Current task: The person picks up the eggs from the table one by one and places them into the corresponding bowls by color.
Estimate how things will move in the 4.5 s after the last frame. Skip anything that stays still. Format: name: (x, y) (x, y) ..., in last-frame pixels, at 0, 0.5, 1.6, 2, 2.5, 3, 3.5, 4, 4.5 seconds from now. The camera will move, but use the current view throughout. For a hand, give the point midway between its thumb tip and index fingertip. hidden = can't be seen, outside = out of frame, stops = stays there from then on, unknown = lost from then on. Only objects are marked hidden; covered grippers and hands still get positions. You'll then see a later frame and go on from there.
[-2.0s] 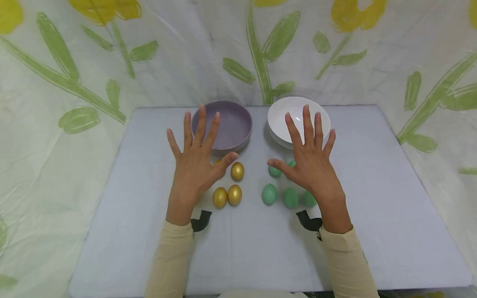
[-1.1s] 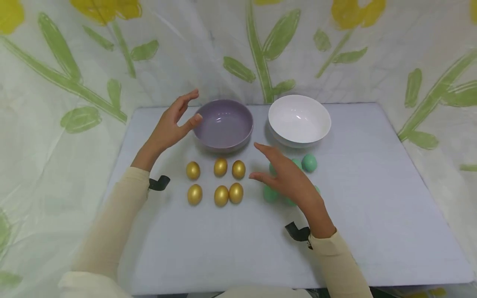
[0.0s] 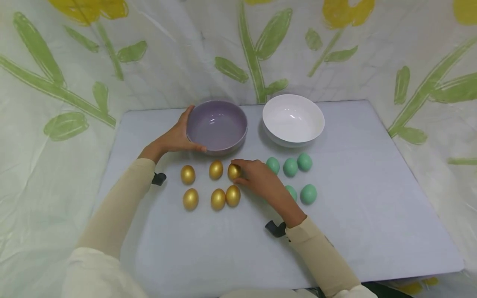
golden egg: (235, 171) (226, 146) (206, 124) stops
golden egg: (233, 195) (233, 195) (233, 195) (233, 195) (233, 195) (233, 195) (233, 196) (235, 131) (226, 119)
right hand: (230, 173) (222, 149) (201, 124) (203, 122) (211, 124) (223, 189) (227, 196) (228, 135) (219, 120)

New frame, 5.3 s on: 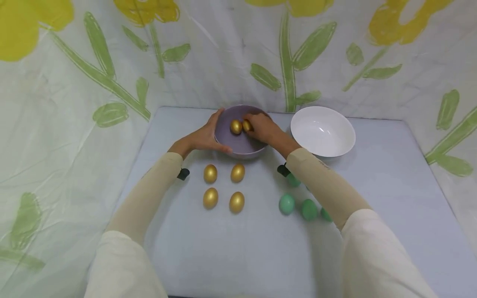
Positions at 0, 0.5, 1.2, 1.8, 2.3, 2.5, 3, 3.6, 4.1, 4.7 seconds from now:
golden egg: (236, 202) (236, 202) (236, 202) (237, 203) (237, 203) (237, 203) (262, 147) (258, 123) (256, 126) (254, 126)
right hand: (242, 125) (241, 126) (235, 138) (234, 205) (234, 206) (235, 205) (259, 150) (255, 126) stops

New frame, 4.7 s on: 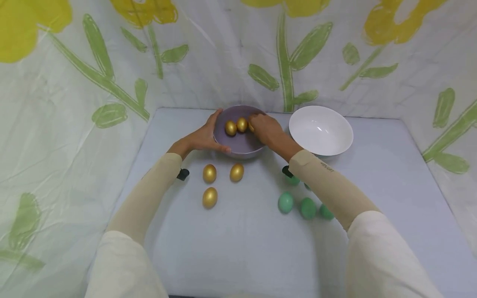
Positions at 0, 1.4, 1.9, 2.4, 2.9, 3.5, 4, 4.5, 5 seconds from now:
golden egg: (236, 172) (236, 172) (238, 172) (238, 173) (246, 139) (236, 136) (235, 141) stops
right hand: (251, 127) (231, 163) (233, 175) (234, 174) (242, 141) (231, 137) (231, 139) stops

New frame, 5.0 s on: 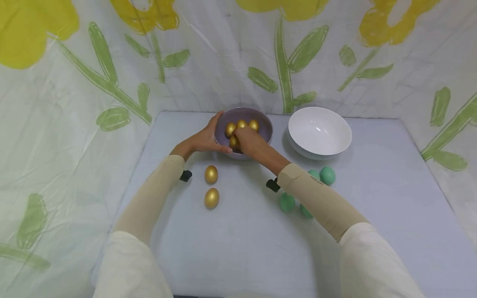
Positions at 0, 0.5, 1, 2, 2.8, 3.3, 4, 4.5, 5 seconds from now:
golden egg: (212, 198) (212, 198) (212, 198) (211, 200) (238, 146) (257, 133) (249, 141) (244, 143) (244, 142)
right hand: (233, 143) (233, 139) (224, 146) (206, 202) (233, 150) (252, 134) (247, 140) (242, 141) (243, 141)

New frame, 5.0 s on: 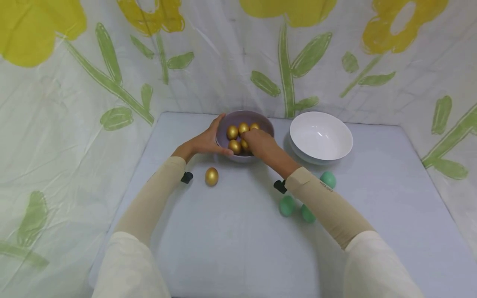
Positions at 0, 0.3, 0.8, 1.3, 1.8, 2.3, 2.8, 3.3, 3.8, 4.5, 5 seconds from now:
golden egg: (212, 176) (212, 176) (212, 176) (212, 176) (211, 176) (214, 178) (243, 165) (264, 136) (258, 141) stops
right hand: (245, 144) (242, 143) (229, 153) (211, 184) (205, 177) (209, 178) (238, 167) (256, 138) (253, 141) stops

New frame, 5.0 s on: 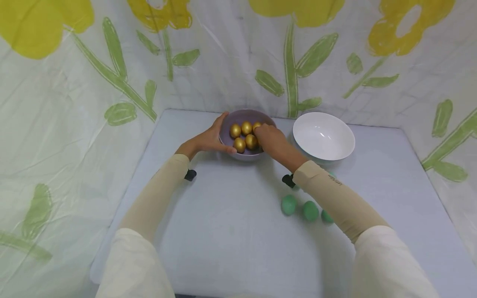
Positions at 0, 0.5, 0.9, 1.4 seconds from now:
right hand: (259, 141) (258, 140) (259, 142) (278, 133)

